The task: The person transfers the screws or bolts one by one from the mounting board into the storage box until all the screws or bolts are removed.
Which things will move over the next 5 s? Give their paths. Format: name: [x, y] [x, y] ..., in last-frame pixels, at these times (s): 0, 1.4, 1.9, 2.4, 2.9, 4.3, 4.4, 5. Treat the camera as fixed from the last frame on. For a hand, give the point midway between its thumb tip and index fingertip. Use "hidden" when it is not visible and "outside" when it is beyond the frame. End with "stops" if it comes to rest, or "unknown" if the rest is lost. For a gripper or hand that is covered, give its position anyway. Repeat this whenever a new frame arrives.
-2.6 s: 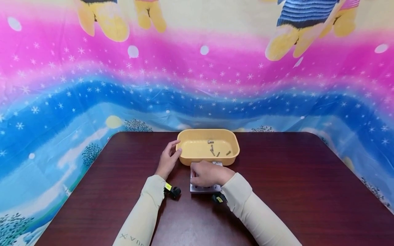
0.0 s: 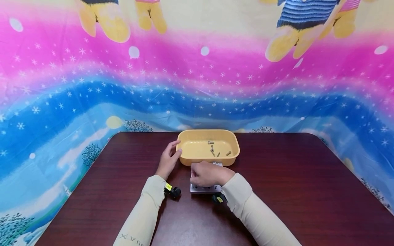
small silver screw: hidden hidden [194, 165] [212, 144] [219, 145] [214, 152] [209, 154] [209, 154]
right hand: [194, 180] [197, 177] [198, 166] [216, 147] [223, 144] [217, 150] [216, 148] [216, 146]

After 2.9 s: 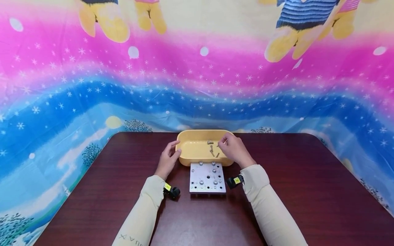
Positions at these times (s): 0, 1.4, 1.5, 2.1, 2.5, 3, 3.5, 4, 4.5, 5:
small silver screw: [218, 146] [213, 152] [208, 155] stops
right hand: [223, 144] [217, 150] [216, 148] [216, 146] [213, 148] [206, 155] [196, 166] [193, 171] stops

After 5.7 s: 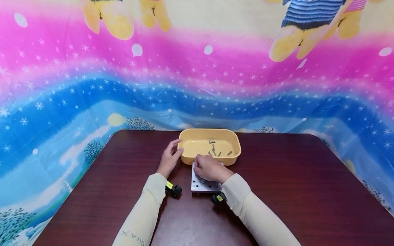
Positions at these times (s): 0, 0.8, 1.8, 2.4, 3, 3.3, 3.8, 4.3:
right hand: [196, 169] [197, 170] [197, 168] [196, 167] [196, 166] [196, 165] [197, 165] [203, 158]

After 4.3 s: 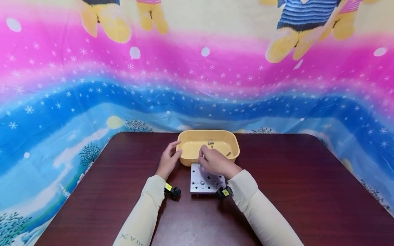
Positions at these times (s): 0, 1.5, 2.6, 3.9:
small silver screw: [199, 165] [217, 153] [212, 155] [212, 155]
right hand: [201, 159] [220, 147] [219, 146] unknown

